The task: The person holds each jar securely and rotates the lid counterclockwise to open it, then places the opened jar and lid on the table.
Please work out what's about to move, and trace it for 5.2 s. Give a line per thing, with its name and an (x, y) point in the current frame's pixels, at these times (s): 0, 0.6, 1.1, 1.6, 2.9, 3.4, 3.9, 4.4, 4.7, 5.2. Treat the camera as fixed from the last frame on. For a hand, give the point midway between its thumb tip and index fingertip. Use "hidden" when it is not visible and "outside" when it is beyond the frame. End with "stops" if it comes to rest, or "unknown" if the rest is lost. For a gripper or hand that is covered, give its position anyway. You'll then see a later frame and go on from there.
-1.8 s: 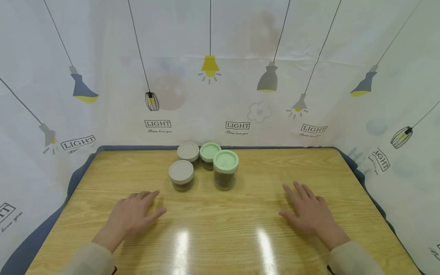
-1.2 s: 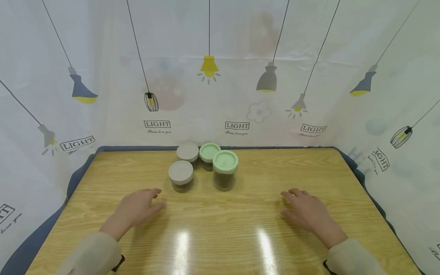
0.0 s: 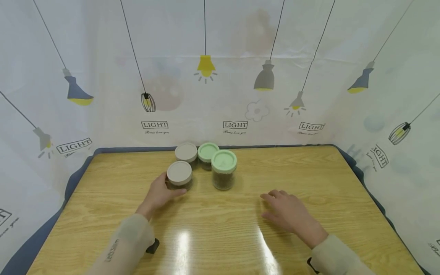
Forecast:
short glass jar of coffee beans: (180, 186) (181, 185) (181, 185) (180, 185) (197, 216) (208, 222) (217, 226) (215, 224) stops
beige round lid: (179, 172) (180, 172) (180, 172) (180, 172) (197, 199) (209, 205) (218, 209) (223, 211) stops
left hand: (182, 178) (185, 175) (185, 176) (185, 176) (201, 203) (212, 210) (219, 213) (225, 215) (226, 215) (228, 217)
right hand: (261, 201) (257, 204) (258, 205) (257, 205) (249, 206) (241, 206) (232, 206) (225, 210) stops

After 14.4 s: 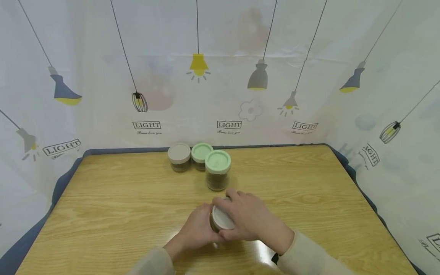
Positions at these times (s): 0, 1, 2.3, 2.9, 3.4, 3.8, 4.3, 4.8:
short glass jar of coffee beans: (214, 224) (218, 224) (254, 200) (274, 193) (279, 191) stops
beige round lid: (224, 216) (227, 212) (283, 222) (292, 227) stops
left hand: (228, 220) (233, 217) (256, 198) (273, 192) (277, 190) (277, 191) (276, 190) (272, 190)
right hand: (218, 215) (220, 209) (270, 217) (278, 221) stops

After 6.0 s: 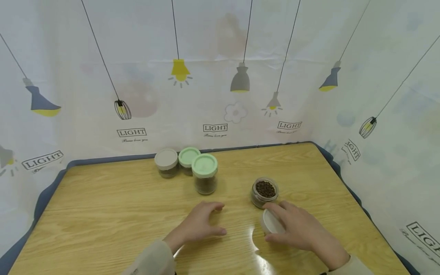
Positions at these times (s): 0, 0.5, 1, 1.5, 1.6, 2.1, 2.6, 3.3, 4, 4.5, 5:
beige round lid: (273, 222) (273, 219) (272, 221) (270, 221) (269, 221) (268, 222) (262, 220) stops
left hand: (226, 213) (216, 214) (212, 212) (210, 213) (210, 213) (209, 213) (206, 209) (202, 196) (200, 187) (204, 179) (208, 177)
right hand: (262, 217) (265, 216) (267, 217) (269, 217) (269, 218) (268, 219) (272, 217) (246, 218) (232, 215) stops

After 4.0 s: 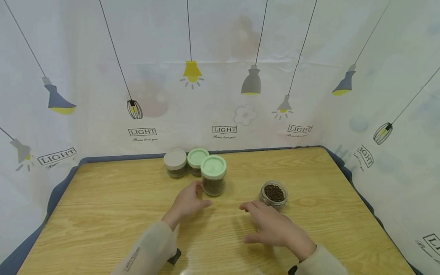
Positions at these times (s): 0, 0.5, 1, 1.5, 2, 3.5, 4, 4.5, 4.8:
tall jar with green lid: (214, 175) (214, 175) (214, 174) (214, 174) (215, 180) (213, 210) stops
left hand: (208, 188) (213, 180) (216, 178) (216, 179) (218, 184) (219, 211) (222, 212) stops
right hand: (240, 218) (239, 219) (238, 221) (237, 222) (236, 222) (216, 198) (213, 204) stops

